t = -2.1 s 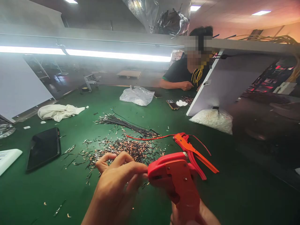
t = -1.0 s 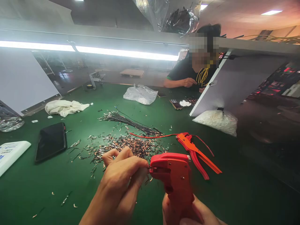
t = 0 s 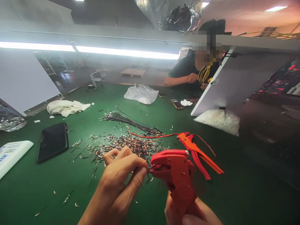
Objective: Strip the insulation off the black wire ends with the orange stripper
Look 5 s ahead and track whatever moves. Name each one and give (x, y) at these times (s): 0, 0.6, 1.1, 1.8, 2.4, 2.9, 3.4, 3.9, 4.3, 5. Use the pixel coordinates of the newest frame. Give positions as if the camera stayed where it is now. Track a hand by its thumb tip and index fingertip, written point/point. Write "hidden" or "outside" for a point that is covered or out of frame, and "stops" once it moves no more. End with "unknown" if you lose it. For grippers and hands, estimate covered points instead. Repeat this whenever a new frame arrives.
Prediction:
orange and red wire stripper: (182, 186) (182, 186) (181, 189) (180, 190) (178, 188) (179, 184) (179, 180) (180, 176) (170, 193) (170, 195)
short black wire piece: (150, 167) (149, 169) hidden hidden (146, 170) (148, 167) (146, 163) (145, 160) (144, 158) (143, 156)
left hand: (142, 167)/(146, 177) (144, 170)/(146, 182) (141, 164)/(146, 176) (138, 164)/(142, 178) (138, 167)/(145, 182) (147, 166)/(147, 170) (141, 146)/(135, 155) (143, 146)/(138, 156) (147, 147)/(140, 156) (147, 143)/(143, 156)
right hand: (178, 224)/(166, 209) (180, 222)/outside outside/(157, 207) outside/(164, 210) (179, 224)/outside unknown

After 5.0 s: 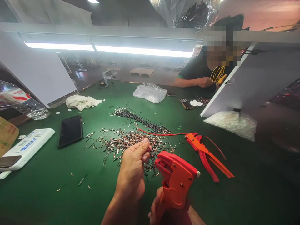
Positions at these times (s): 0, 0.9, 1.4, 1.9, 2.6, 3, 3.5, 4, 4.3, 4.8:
orange and red wire stripper: (175, 191) hidden hidden (192, 169) (199, 159) (186, 159) (183, 163) (178, 170) (190, 160) (184, 163)
short black wire piece: (151, 149) (153, 153) (151, 152) hidden hidden hidden hidden (160, 144) (160, 155) hidden
left hand: (156, 137)/(151, 149) (159, 142)/(152, 155) (156, 140)/(151, 153) (147, 136)/(146, 144) (169, 151)/(168, 159) (158, 145)/(161, 152) (157, 142)/(158, 147) (154, 146)/(161, 150) (162, 153)/(171, 158) (170, 154)/(177, 162)

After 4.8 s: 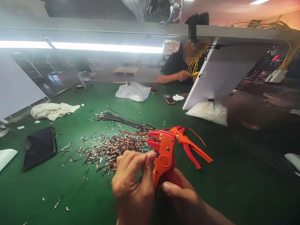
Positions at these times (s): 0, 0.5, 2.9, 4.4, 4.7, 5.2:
orange and red wire stripper: (165, 161) (169, 160) (151, 153) (160, 146) (158, 146) (161, 159)
short black wire piece: hidden hidden hidden (159, 195) (154, 186) (118, 162)
left hand: (150, 156)/(157, 163) (159, 163)/(163, 169) (177, 167)/(174, 178) (170, 199)/(168, 212) (163, 191)/(163, 202) (125, 160)/(129, 167)
right hand: (164, 186)/(153, 170) (167, 175)/(159, 176) (148, 175)/(142, 168) (158, 176)/(160, 176) (157, 187)/(149, 174) outside/(138, 174)

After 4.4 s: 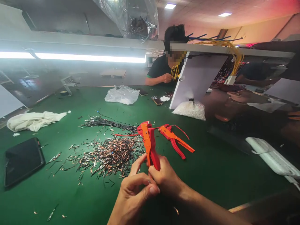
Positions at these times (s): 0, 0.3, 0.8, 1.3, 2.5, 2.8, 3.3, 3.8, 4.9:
orange and red wire stripper: (150, 143) (148, 143) (150, 153) (146, 155) (153, 150) (155, 150) (156, 147) (160, 149) (161, 147)
short black wire piece: (150, 182) (146, 176) (112, 160) hidden hidden hidden hidden hidden hidden
left hand: (157, 183)/(158, 194) (153, 178)/(153, 188) (119, 157)/(123, 163) (128, 148)/(131, 158) (126, 152)/(132, 163) (134, 151)/(137, 159) (129, 153)/(131, 155) (137, 154)/(141, 157) (143, 155)/(144, 152)
right hand: (150, 169)/(151, 168) (148, 177)/(141, 168) (156, 210)/(131, 168) (147, 190)/(136, 168) (159, 173)/(145, 167) (155, 176)/(141, 160) (154, 176)/(142, 154) (157, 190)/(144, 161) (160, 183)/(149, 172)

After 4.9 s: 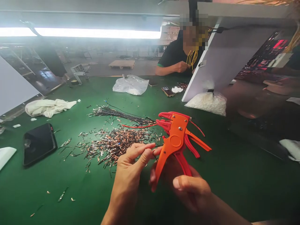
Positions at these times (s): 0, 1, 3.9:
orange and red wire stripper: (175, 143) (164, 165) (160, 172)
left hand: (152, 150)/(153, 147) (116, 139)/(120, 140) (116, 148)/(118, 158)
right hand: (173, 185)/(159, 171) (172, 214)/(146, 182) (162, 206)/(140, 191)

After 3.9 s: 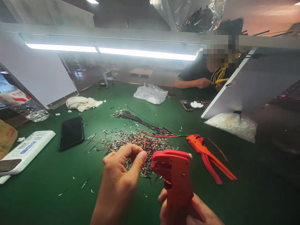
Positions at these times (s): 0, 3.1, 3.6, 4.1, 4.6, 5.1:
orange and red wire stripper: (179, 186) (182, 166) (180, 167) (181, 161) (194, 157) (202, 154)
left hand: (146, 151)/(146, 162) (193, 183)/(180, 172) (188, 184)/(175, 173) (195, 180)/(175, 159) (151, 164)/(154, 156) (156, 141)/(167, 145)

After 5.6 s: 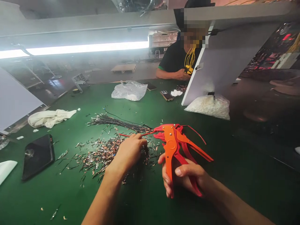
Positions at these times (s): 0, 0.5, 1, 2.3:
orange and red wire stripper: (172, 148) (176, 155) (172, 158) (170, 157)
short black wire piece: hidden (142, 142) (145, 152) (149, 164)
left hand: (137, 145)/(146, 149) (139, 145)/(143, 149) (144, 156)/(147, 156) (146, 165)/(151, 167)
right hand: (177, 173)/(162, 161) (183, 195)/(157, 164) (172, 197)/(153, 163) (171, 182)/(151, 164)

